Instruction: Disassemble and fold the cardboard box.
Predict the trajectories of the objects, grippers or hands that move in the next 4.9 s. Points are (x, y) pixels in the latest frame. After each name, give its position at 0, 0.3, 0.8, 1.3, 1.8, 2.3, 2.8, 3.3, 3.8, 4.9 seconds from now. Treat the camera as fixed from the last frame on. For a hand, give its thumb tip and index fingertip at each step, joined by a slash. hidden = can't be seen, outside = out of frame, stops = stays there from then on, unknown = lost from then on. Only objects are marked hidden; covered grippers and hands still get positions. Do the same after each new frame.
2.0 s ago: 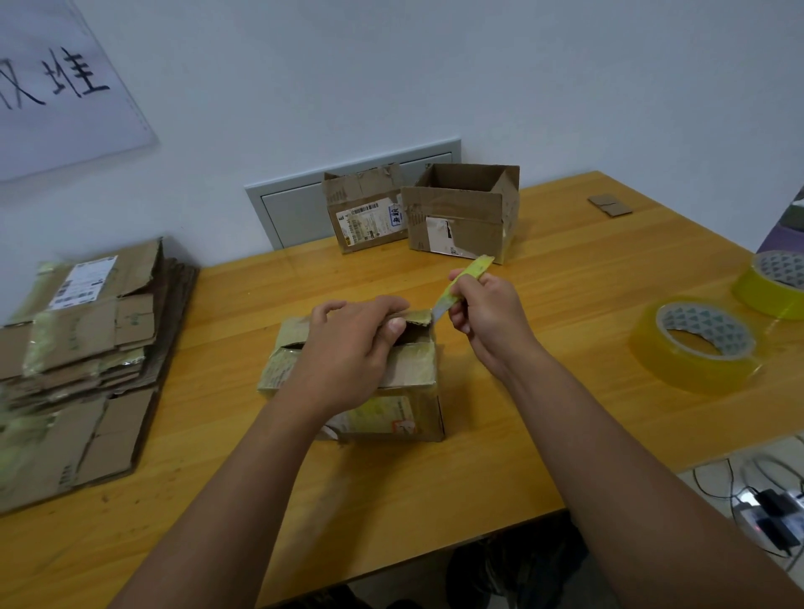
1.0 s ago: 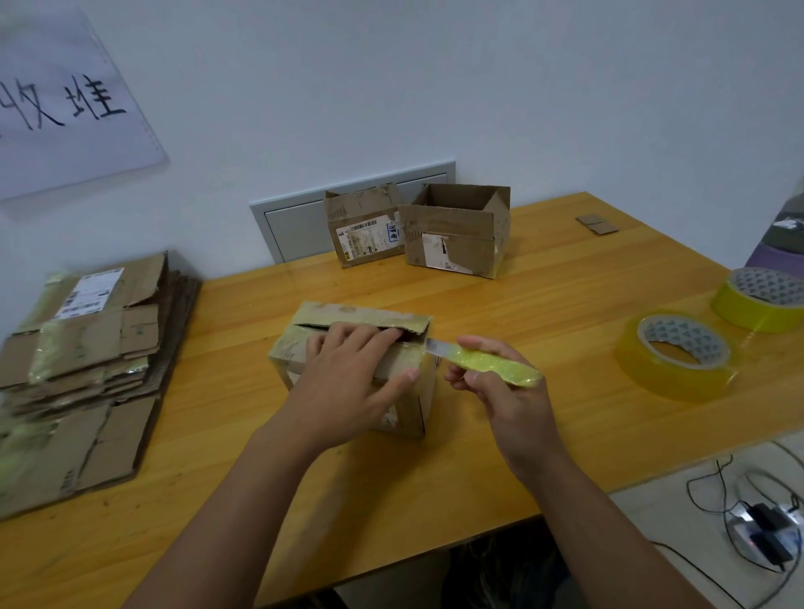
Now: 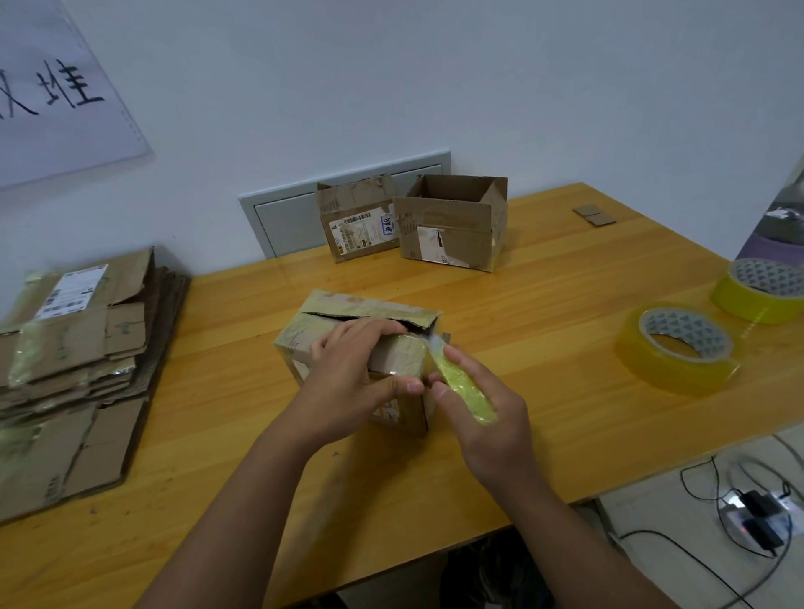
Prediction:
cardboard box with yellow and white label: (361, 360) (359, 360) (360, 358) (359, 360) (361, 359) (373, 360) (379, 359) (384, 384) (334, 386) (330, 389)
yellow utility knife: (462, 380) (460, 376) (465, 363) (468, 389) (520, 383) (466, 314) (451, 350) (458, 306) (438, 352) (474, 317)
left hand: (429, 381)/(414, 327) (406, 369)/(408, 320) (416, 358)/(411, 306) (414, 356)/(409, 305) (416, 357)/(411, 311) (398, 333)/(409, 333) (381, 341)/(352, 300) (340, 335)/(375, 311) (380, 349)/(399, 309) (373, 339)/(393, 311)
right hand: (436, 388)/(441, 347) (439, 381)/(440, 340) (447, 368)/(449, 330) (450, 395)/(451, 356) (502, 388)/(495, 345) (435, 329)/(434, 308) (427, 364)/(421, 339) (427, 338)/(432, 294) (405, 398)/(407, 337) (475, 303)/(452, 296)

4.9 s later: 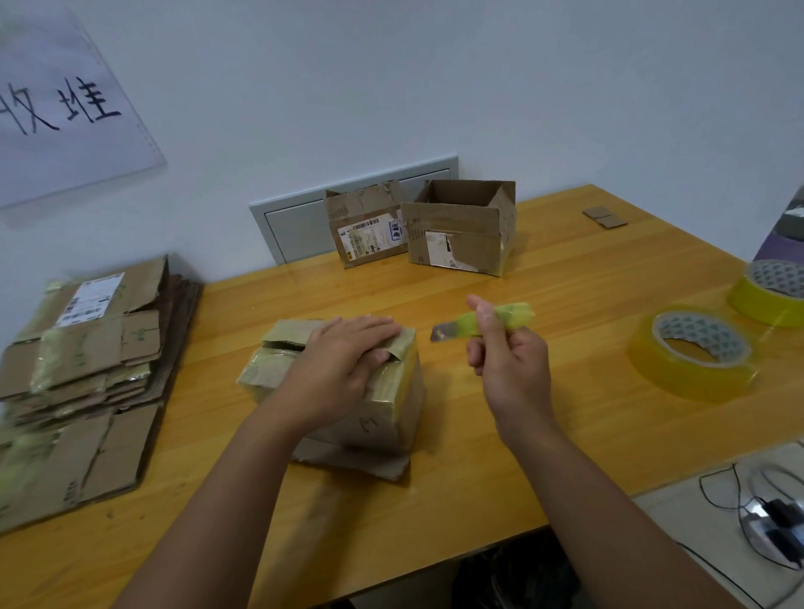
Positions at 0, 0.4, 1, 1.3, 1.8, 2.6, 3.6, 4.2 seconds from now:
yellow utility knife: (482, 323) (444, 354) (440, 322) (448, 312) (472, 315) (454, 354) (457, 379) (488, 428)
left hand: (381, 345)/(401, 317) (384, 344)/(406, 319) (384, 334)/(407, 321) (377, 322)/(365, 298) (388, 344)/(397, 313) (406, 399)/(387, 361) (408, 403)/(389, 357) (401, 395)/(389, 352)
right hand: (484, 309)/(461, 302) (453, 336)/(438, 345) (437, 311)/(431, 317) (454, 300)/(446, 303) (477, 310)/(461, 305) (460, 359)/(448, 340) (455, 389)/(452, 366) (502, 423)/(487, 395)

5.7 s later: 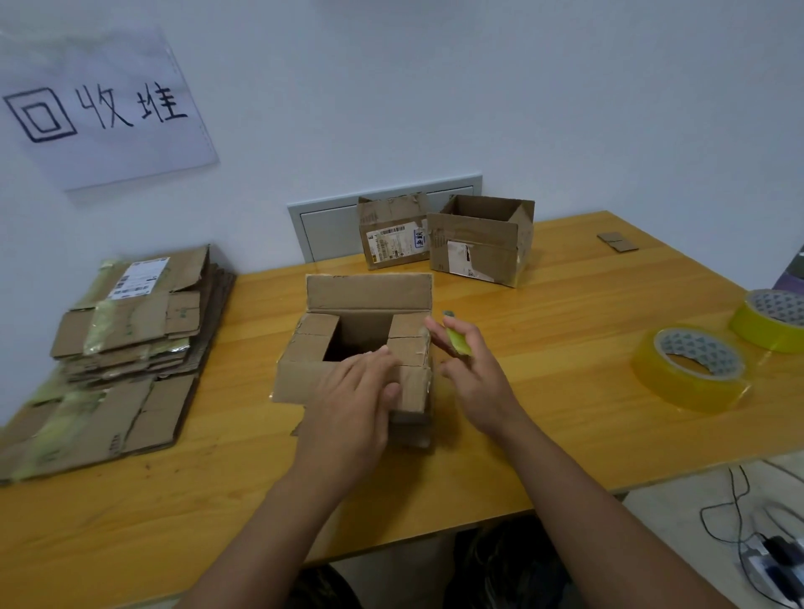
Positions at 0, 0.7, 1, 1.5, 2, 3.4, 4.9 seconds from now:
cardboard box with yellow and white label: (359, 358) (354, 345) (352, 346) (349, 346) (336, 322) (326, 379) (324, 385)
yellow utility knife: (456, 338) (464, 374) (461, 381) stops
left hand: (396, 383)/(398, 362) (397, 355)/(385, 356) (400, 364)/(390, 348) (334, 343)/(270, 304) (280, 344)/(250, 290) (322, 384)/(308, 352) (331, 369)/(308, 343)
right hand: (442, 359)/(437, 320) (464, 384)/(472, 369) (411, 309)/(419, 305) (362, 334)/(400, 293) (396, 309)/(395, 269) (374, 385)/(388, 370) (351, 363)/(363, 328)

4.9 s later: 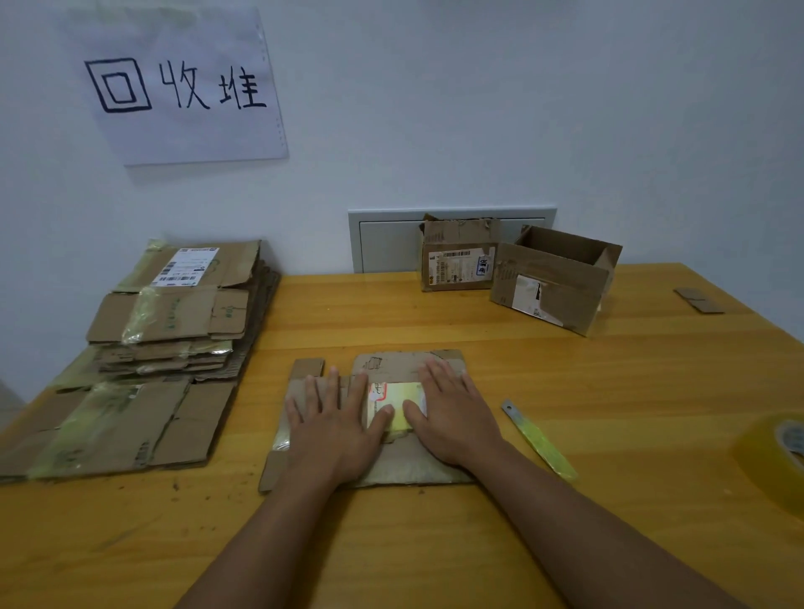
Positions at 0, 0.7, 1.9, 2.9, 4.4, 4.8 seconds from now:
cardboard box with yellow and white label: (374, 418) (380, 420) (380, 433) (379, 432) (164, 314) (178, 271)
left hand: (387, 403)/(360, 367) (389, 425)/(359, 378) (396, 449)/(372, 401) (392, 456)/(366, 407) (148, 348)/(111, 314) (167, 309)/(136, 277)
right hand: (408, 398)/(421, 358) (401, 396)/(404, 364) (402, 408)/(405, 375) (433, 454)/(436, 442) (220, 334)/(227, 286) (202, 323)/(221, 279)

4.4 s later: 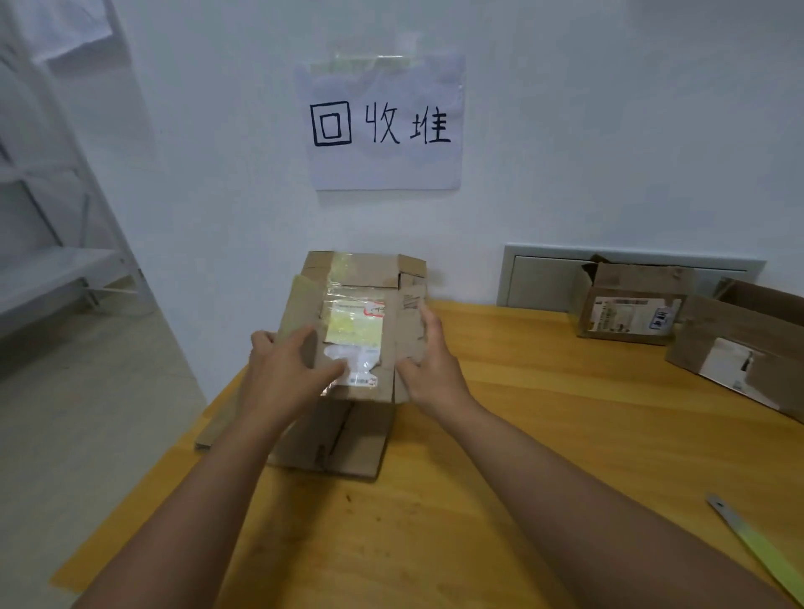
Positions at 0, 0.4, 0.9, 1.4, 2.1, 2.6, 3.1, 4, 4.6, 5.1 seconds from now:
cardboard box with yellow and white label: (356, 329) (362, 297) (358, 327) (345, 319) (326, 289) stops
cardboard box with torn white label: (744, 347) (744, 347) (744, 347) (744, 347) (744, 347) (744, 347) (728, 356) (547, 382) (565, 431) (563, 472)
left hand: (340, 359)/(312, 322) (343, 321)/(322, 289) (367, 334)/(361, 315) (369, 328)/(356, 311) (694, 409)/(681, 367) (784, 384)/outside (770, 354)/(782, 339) (590, 419)/(595, 412) (604, 504)/(600, 489) (606, 514)/(517, 408)
right hand: (400, 356)/(409, 310) (370, 339)/(387, 299) (375, 344)/(387, 318) (453, 373)/(454, 345) (768, 481)/(772, 443) (795, 486)/(786, 461) (798, 487)/(789, 462) (768, 484)/(767, 465) outside/(737, 465) outside/(710, 506)

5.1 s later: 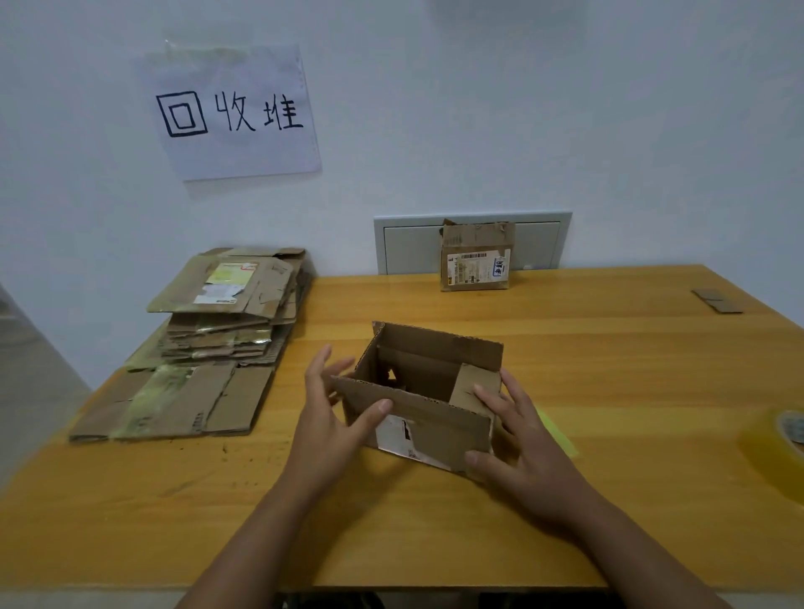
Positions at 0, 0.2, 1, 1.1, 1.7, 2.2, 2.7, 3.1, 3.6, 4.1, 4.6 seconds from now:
yellow utility knife: (559, 434) (559, 434) (559, 434) (559, 434) (559, 434) (559, 434) (530, 389) (503, 345) (451, 367) (450, 319) (442, 326)
cardboard box with torn white label: (421, 399) (426, 390) (431, 394) (431, 401) (430, 397) (439, 354) (415, 357) (430, 394) (435, 401) (456, 407) (459, 410)
left hand: (393, 404)/(337, 342) (383, 401)/(355, 356) (377, 384)/(373, 340) (381, 382)/(381, 336) (430, 435)/(398, 350) (439, 411)/(409, 325) (407, 345)/(397, 358) (407, 368)/(390, 368) (403, 370)/(412, 344) (417, 369)/(417, 351) (421, 369)/(423, 356)
right hand: (465, 463)/(474, 387) (476, 439)/(482, 374) (479, 383)/(484, 328) (481, 386)/(479, 348) (465, 430)/(477, 367) (519, 310)/(499, 295) (532, 430)/(531, 411) (490, 361)/(492, 336) (440, 402)/(443, 364) (436, 319)/(431, 303) (433, 326)/(426, 317)

